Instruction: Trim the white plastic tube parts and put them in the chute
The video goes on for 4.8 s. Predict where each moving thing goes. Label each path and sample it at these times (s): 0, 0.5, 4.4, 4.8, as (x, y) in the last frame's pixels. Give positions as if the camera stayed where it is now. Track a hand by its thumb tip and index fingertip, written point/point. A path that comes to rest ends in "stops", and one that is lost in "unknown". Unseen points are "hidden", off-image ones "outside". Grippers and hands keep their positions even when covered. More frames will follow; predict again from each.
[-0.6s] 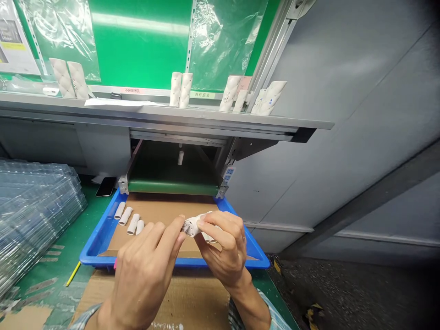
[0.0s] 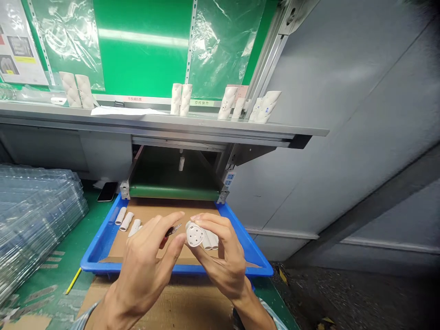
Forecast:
white plastic tube: (195, 236) (198, 248) hidden hidden
white plastic tube: (181, 164) (181, 164) (218, 237) (201, 219)
pink utility knife: (165, 238) (168, 251) (192, 236) (167, 225)
left hand: (179, 232)/(182, 215) (180, 244)/(192, 233) (223, 244)/(213, 228) (201, 227)/(195, 209)
right hand: (191, 236)/(196, 225) (192, 247)/(196, 230) unknown

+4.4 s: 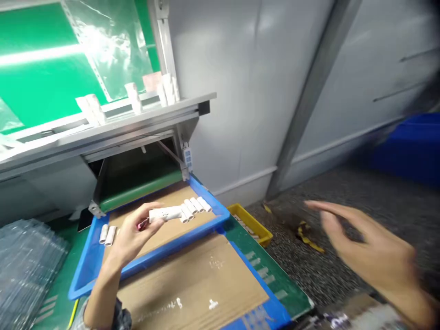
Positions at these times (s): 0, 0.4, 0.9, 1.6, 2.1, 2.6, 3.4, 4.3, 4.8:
white plastic tube: (166, 214) (146, 207) (141, 210) (145, 207) (145, 209) (147, 209) (145, 210) (144, 220) (143, 219)
pink utility knife: (143, 224) (117, 226) (115, 227) (116, 228) (113, 228) (119, 228) (119, 220) (118, 234) (117, 234)
left hand: (165, 217)/(163, 209) (141, 214)/(142, 201) (137, 215)/(139, 202) (135, 215)/(138, 202) (134, 215)/(135, 200) (138, 215)/(140, 206) (126, 215)/(131, 222) (145, 223)/(135, 233) (145, 222)/(132, 236)

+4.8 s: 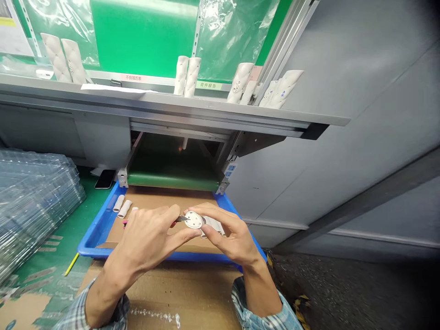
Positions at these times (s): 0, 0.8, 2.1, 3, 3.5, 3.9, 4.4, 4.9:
white plastic tube: (194, 220) (194, 218) (197, 218) (201, 210) (199, 212) (197, 211) (199, 214) (205, 208)
pink utility knife: (157, 221) (157, 223) (179, 234) (163, 214) (160, 215) (158, 217) (170, 217) (183, 241)
left hand: (197, 226)/(170, 230) (196, 227)/(171, 229) (201, 224)/(182, 237) (183, 213)/(197, 197) (182, 213)/(194, 201) (180, 212)/(192, 202) (190, 216)/(196, 198) (199, 230)/(212, 229)
right hand: (200, 224)/(187, 211) (197, 224)/(190, 206) (196, 218)/(204, 209) (197, 214)/(199, 200) (199, 214)/(196, 200) (198, 214)/(195, 200) (195, 220)/(207, 194) (210, 201)/(190, 188)

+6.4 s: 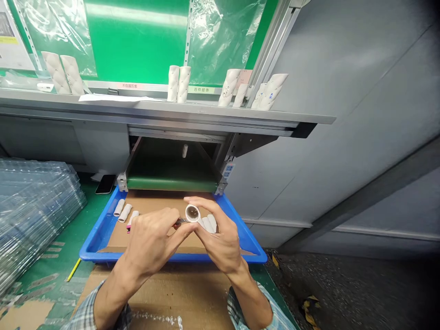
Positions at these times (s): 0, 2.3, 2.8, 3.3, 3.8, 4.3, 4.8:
white plastic tube: (185, 151) (185, 151) (187, 152) (158, 217) (188, 212) (183, 213) (186, 218)
pink utility knife: (157, 225) hidden hidden hidden (165, 223) (159, 224) (163, 235)
right hand: (187, 217)/(190, 204) (185, 187)/(185, 181) (177, 155)/(180, 152) (165, 228)/(156, 214) (205, 229)/(201, 209) (202, 221)/(194, 204) (213, 220)/(197, 211)

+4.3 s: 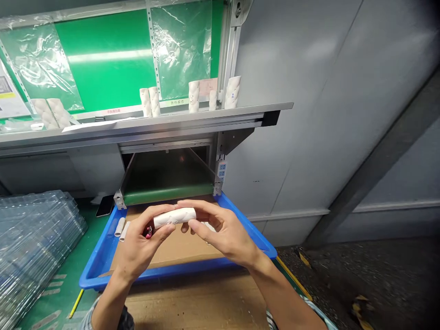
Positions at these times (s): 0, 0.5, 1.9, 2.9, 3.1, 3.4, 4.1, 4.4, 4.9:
white plastic tube: (175, 218) (179, 223) (180, 221) (183, 221) (181, 222) (181, 218) (176, 220) (177, 222) (175, 230)
pink utility knife: (147, 231) (152, 242) (141, 238) (143, 238) (160, 237) (156, 238) (157, 231) (155, 229) (140, 239)
left hand: (174, 223)/(175, 209) (174, 231)/(178, 214) (173, 228)/(170, 211) (175, 227)/(171, 211) (176, 228)/(175, 217) (174, 227)/(174, 211) (171, 225)/(169, 216) (172, 230)/(161, 235) (179, 237)/(163, 238)
right hand: (187, 221)/(177, 205) (195, 217)/(179, 211) (187, 224)/(178, 215) (189, 224)/(180, 215) (186, 219)/(182, 216) (187, 216)/(181, 200) (174, 226)/(173, 215) (182, 227)/(169, 215) (183, 232)/(163, 221)

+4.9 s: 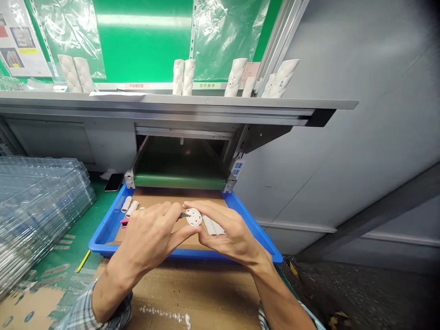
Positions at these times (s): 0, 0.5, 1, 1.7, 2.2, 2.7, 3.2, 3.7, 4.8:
white plastic tube: (194, 217) (193, 216) (195, 216) (199, 215) (198, 216) (203, 209) stops
pink utility knife: (155, 218) (155, 218) (156, 220) (161, 224) (177, 223) (179, 209) (181, 214) (181, 216) (189, 216)
left hand: (199, 224)/(177, 222) (195, 222)/(173, 225) (196, 222)/(175, 225) (198, 221)/(179, 230) (200, 223)/(195, 206) (185, 212)/(190, 189) (187, 217)/(199, 200) (184, 217)/(199, 203) (186, 219)/(192, 204)
right hand: (198, 221)/(182, 206) (199, 222)/(184, 207) (197, 219)/(190, 202) (200, 214)/(202, 208) (193, 222)/(199, 206) (197, 212)/(199, 198) (199, 212)/(199, 200) (199, 214)/(198, 201) (206, 207)/(199, 205)

